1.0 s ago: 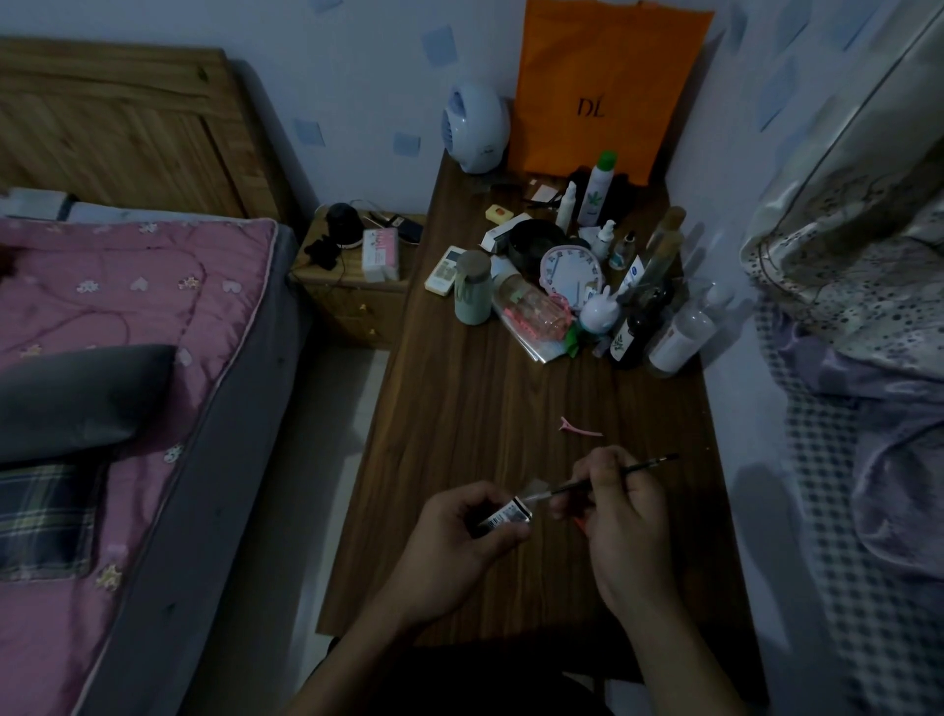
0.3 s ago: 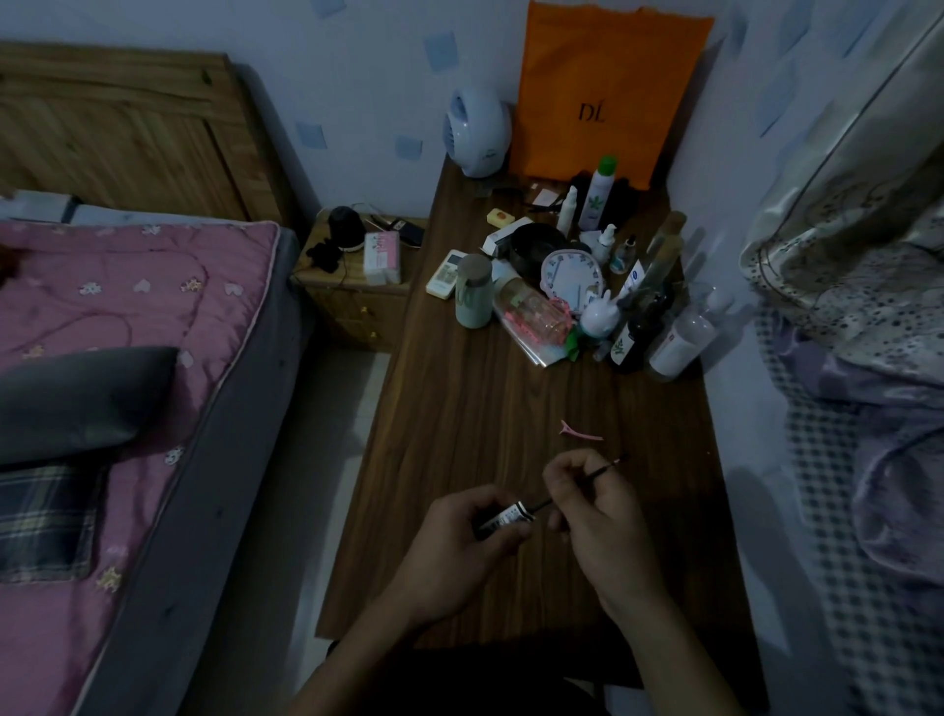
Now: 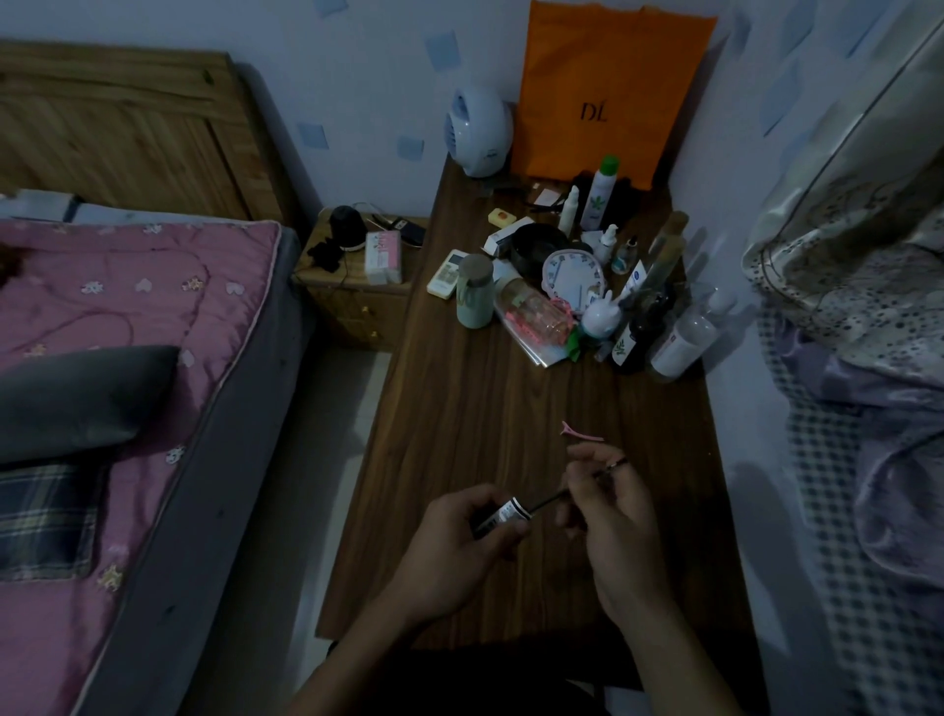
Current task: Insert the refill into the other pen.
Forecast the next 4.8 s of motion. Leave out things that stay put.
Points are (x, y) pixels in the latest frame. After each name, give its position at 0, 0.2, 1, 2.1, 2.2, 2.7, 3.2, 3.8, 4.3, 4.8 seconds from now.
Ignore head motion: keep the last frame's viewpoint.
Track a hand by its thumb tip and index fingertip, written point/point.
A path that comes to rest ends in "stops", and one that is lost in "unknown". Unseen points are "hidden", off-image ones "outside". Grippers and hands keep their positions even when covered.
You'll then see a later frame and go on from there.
long silver refill box: (493, 521) (500, 522) (499, 517) (499, 529) (500, 529) (500, 534) (505, 528) (509, 512) (512, 515) (516, 516)
left hand: (525, 522)/(517, 528) (531, 523)/(522, 531) (529, 517)/(523, 523) (534, 534)/(542, 523) (536, 534)/(542, 521) (533, 541)/(535, 519) (522, 535)/(521, 546) (520, 511)/(527, 525) (524, 510)/(532, 531) (516, 516)/(514, 530)
right hand: (565, 469)/(560, 453) (552, 468)/(544, 447) (532, 491)/(516, 474) (531, 498)/(523, 489) (532, 501)/(523, 489) (533, 511)/(524, 502) (533, 508)/(538, 488) (534, 491)/(525, 478) (523, 505)/(527, 477) (521, 510)/(518, 492)

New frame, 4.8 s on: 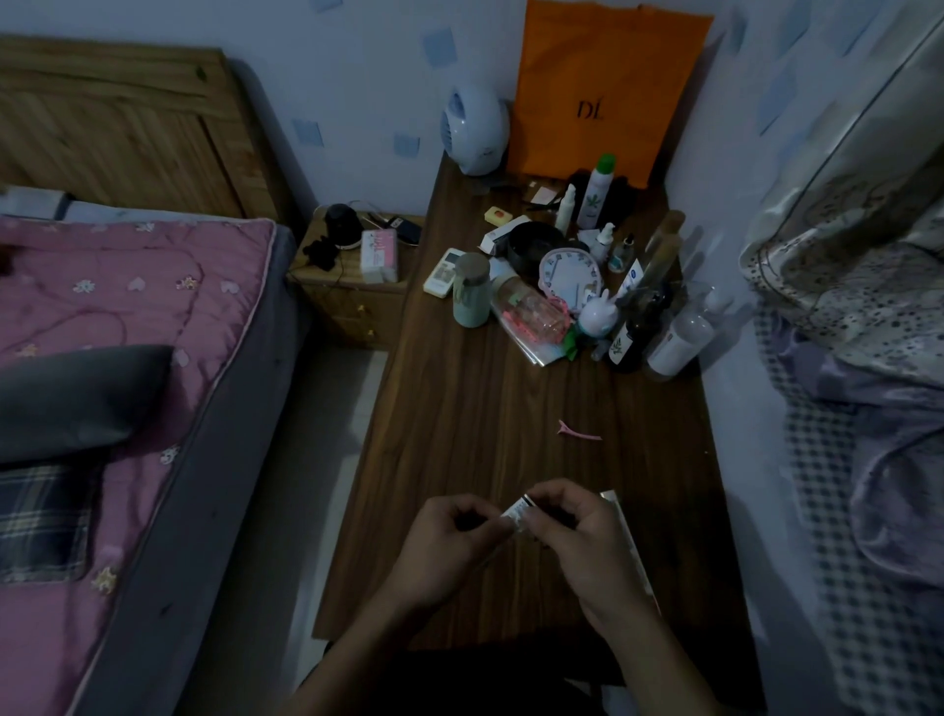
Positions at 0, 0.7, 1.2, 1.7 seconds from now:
long silver refill box: (513, 517) (523, 558) (528, 586) (515, 588)
left hand: (514, 517)/(512, 530) (477, 555)/(481, 558) (450, 561)/(447, 573) (440, 561)/(434, 579)
right hand: (519, 510)/(516, 493) (546, 517)/(540, 506) (528, 542)/(531, 527) (523, 546)/(526, 529)

